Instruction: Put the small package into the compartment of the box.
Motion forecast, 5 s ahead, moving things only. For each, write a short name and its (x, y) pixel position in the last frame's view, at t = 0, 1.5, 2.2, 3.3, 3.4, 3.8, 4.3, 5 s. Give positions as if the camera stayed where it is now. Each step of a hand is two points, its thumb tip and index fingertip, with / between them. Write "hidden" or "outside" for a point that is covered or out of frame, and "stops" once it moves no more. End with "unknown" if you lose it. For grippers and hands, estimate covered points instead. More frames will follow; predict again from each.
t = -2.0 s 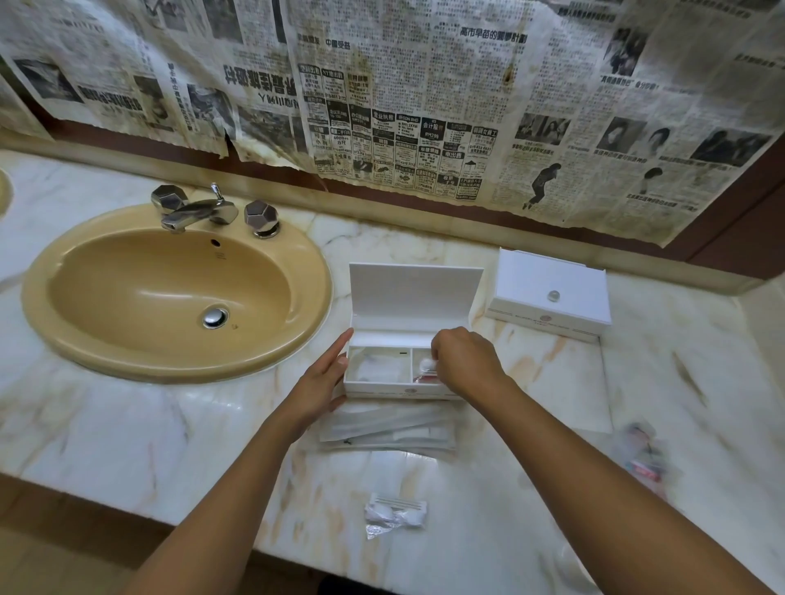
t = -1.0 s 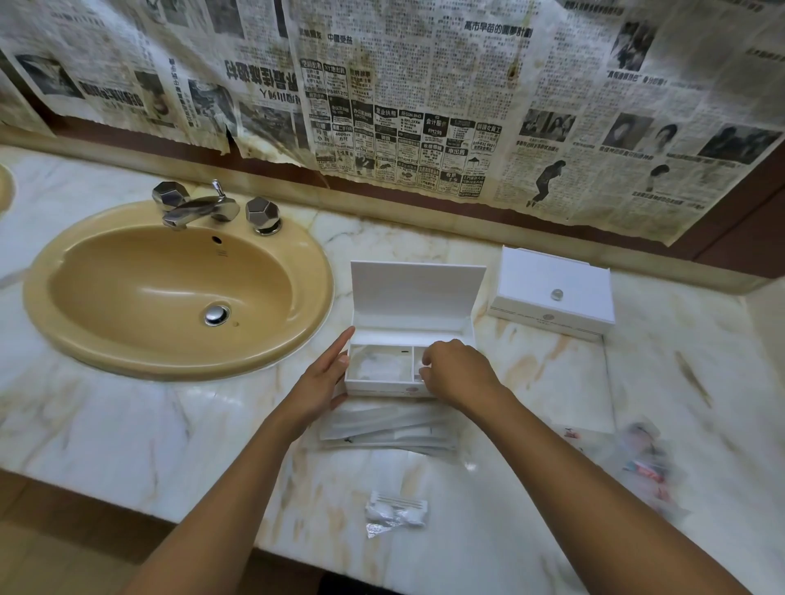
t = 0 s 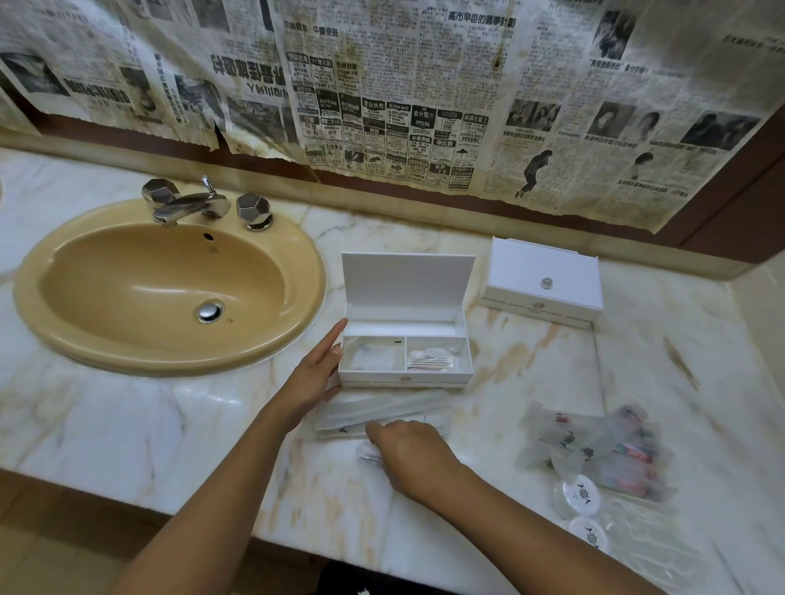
small cotton swab packet: (372, 454) (421, 353) (414, 356) (433, 357) (433, 357) (433, 357) hidden hidden
small cotton swab packet: (371, 483) (371, 483) (371, 483) (359, 479) (359, 478) (374, 403) (422, 351) (420, 355)
right hand: (404, 480)/(389, 458) (444, 342)/(435, 344) (412, 349)/(436, 361) (381, 472)/(369, 459) (388, 473)/(378, 472) (397, 403)/(378, 396) (449, 349)/(431, 348) (423, 359)/(438, 370)

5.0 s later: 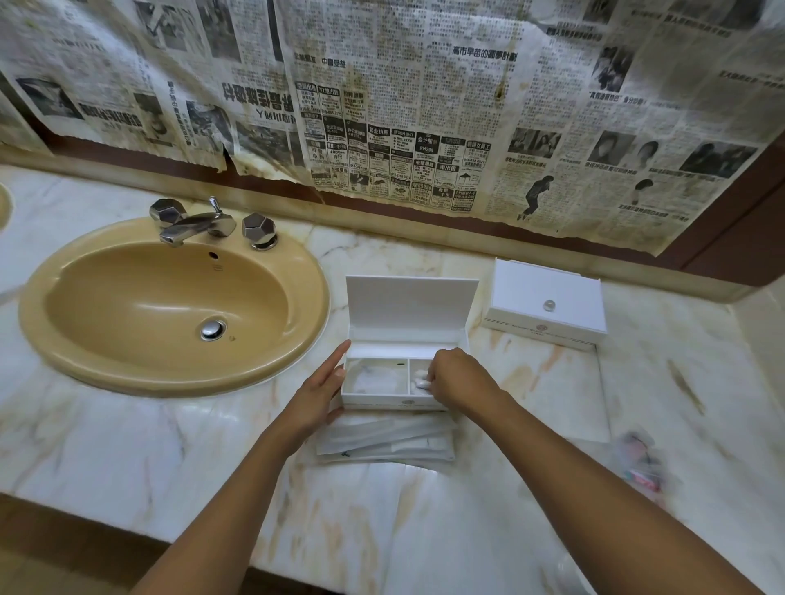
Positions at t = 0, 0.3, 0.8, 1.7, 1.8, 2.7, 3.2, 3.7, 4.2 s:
long translucent amenity packet: (385, 436) (385, 436) (375, 434) (381, 397) (392, 353) (397, 346) (399, 348) (408, 350) (408, 350)
right hand: (426, 382)/(442, 393) (437, 378)/(435, 396) (390, 407)/(387, 402) (410, 371)/(399, 376) (414, 341)/(406, 348) (411, 348)/(405, 353) (370, 340)/(401, 376) (375, 379)/(378, 372) (389, 446)/(376, 438)

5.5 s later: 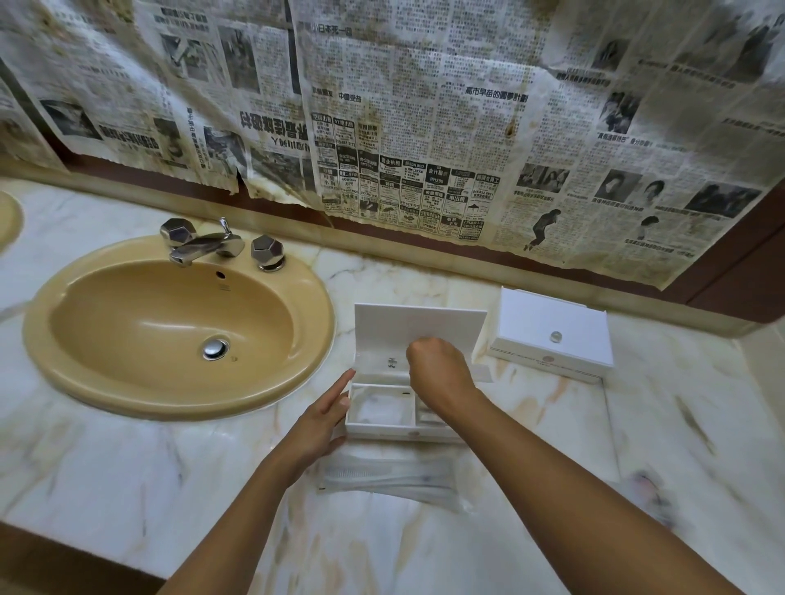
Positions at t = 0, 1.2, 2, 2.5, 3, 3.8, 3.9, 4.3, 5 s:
long translucent amenity packet: (386, 474) (386, 474) (386, 474) (381, 475) (385, 467) (410, 367) (409, 372) (405, 374) (404, 377)
right hand: (436, 365)/(427, 374) (383, 369)/(411, 396) (375, 461)/(371, 447) (407, 473)/(390, 461) (410, 455)/(403, 452) (438, 370)/(426, 376) (432, 373)/(421, 371) (407, 366)/(413, 383) (380, 388)/(382, 379)

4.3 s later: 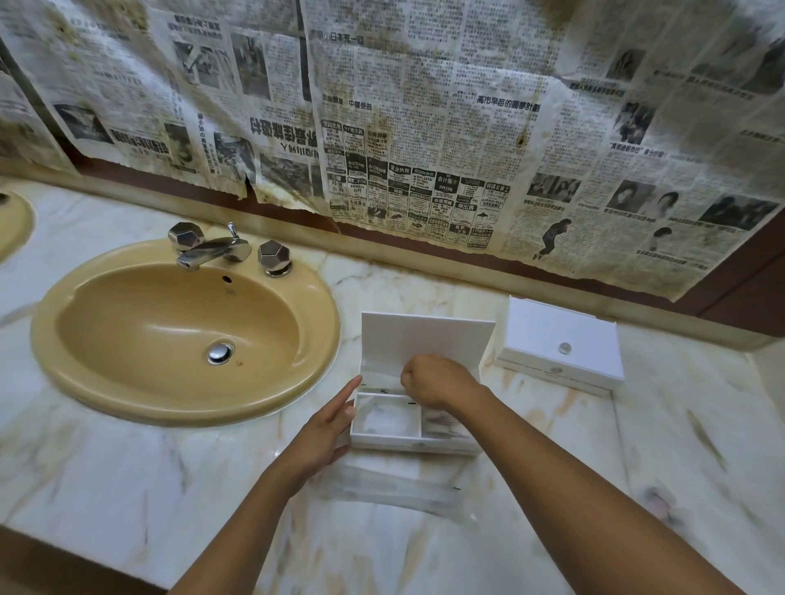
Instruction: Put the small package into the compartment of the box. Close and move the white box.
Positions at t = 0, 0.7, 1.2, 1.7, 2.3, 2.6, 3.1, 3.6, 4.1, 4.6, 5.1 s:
long translucent amenity packet: (391, 491) (391, 491) (386, 496) (388, 492) (409, 426) (415, 381) (414, 383) (414, 388) (409, 388) hidden hidden
left hand: (354, 398)/(362, 371) (353, 402)/(365, 376) (355, 401)/(364, 375) (353, 401)/(364, 375) (353, 402)/(362, 377) (354, 401)/(360, 376) (353, 402)/(359, 373) (351, 404)/(357, 377) (351, 407)/(359, 380) (353, 395)/(366, 390) (366, 403)/(368, 384)
right hand: (413, 375)/(419, 392) (385, 398)/(388, 389) (393, 489)/(387, 469) (418, 488)/(412, 497) (441, 402)/(425, 405) (449, 374)/(434, 382) (414, 385)/(425, 399) (382, 380)/(409, 411) (408, 342)/(404, 318) (416, 426)/(404, 413) (437, 392)/(473, 364)

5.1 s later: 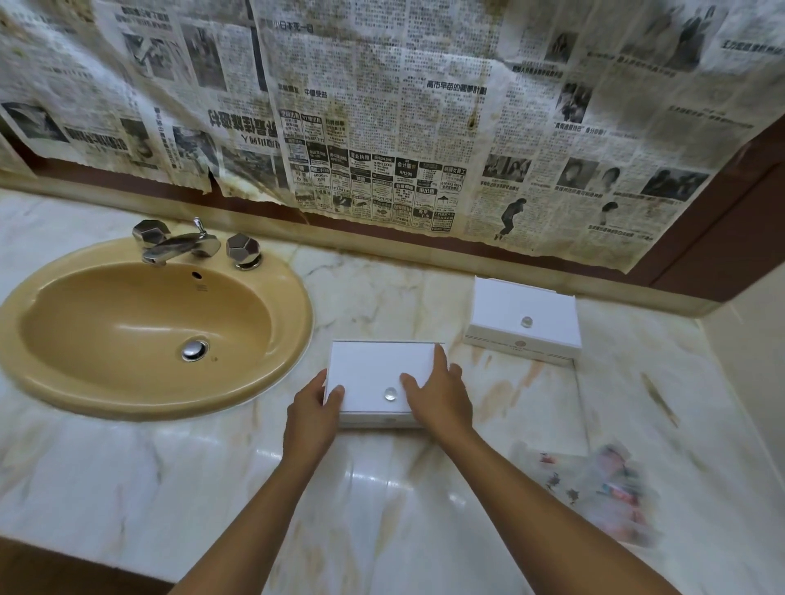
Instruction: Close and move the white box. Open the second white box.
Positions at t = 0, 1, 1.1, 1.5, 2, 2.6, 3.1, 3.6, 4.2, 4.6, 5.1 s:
white lidded box: (384, 383) (379, 298) stops
white lidded box: (524, 319) (524, 319) (524, 319) (524, 319) (518, 320) (464, 384) (391, 425) (383, 427) (374, 441) (376, 450) (384, 438)
left hand: (336, 385)/(339, 367) (337, 293)/(344, 280) (337, 284)/(330, 267) (463, 277)/(460, 259) (492, 301)/(485, 286) (427, 375)/(431, 352) (344, 417)/(349, 391) (330, 414)/(329, 386) (304, 409)/(322, 394) (320, 402)/(325, 394) (325, 379)/(325, 388)
right hand: (405, 369)/(439, 342) (401, 290)/(423, 276) (410, 286)/(430, 271) (513, 272)/(529, 257) (544, 310)/(567, 300) (495, 365)/(519, 343) (418, 413)/(439, 384) (386, 436)/(395, 417) (376, 437)/(380, 437) (376, 372)/(382, 382) (426, 341)/(422, 332)

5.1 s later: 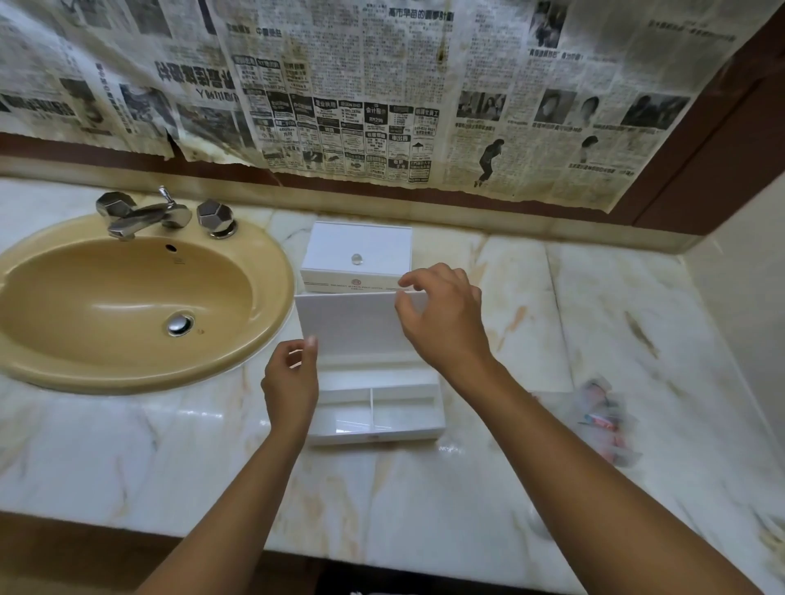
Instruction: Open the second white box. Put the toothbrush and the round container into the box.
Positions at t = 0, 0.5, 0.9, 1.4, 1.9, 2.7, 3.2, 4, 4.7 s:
bunch of wrapped toothbrush kits: (589, 421) (589, 421) (559, 418) (518, 391) (501, 392) (508, 394) stops
small round white container: (549, 468) (549, 468) (549, 468) (549, 468) (549, 468) (529, 462) (472, 430) stops
small round white container: (559, 510) (559, 510) (559, 510) (559, 510) (559, 510) (559, 510) (559, 510) (547, 509) (509, 465)
right hand: (403, 287)/(400, 279) (530, 380)/(515, 348) (544, 438)/(533, 387) (511, 392)/(488, 383) (500, 405)/(500, 367) (528, 460)/(523, 435) (471, 437)/(468, 408) (541, 508)/(531, 470) (495, 470)/(505, 422)

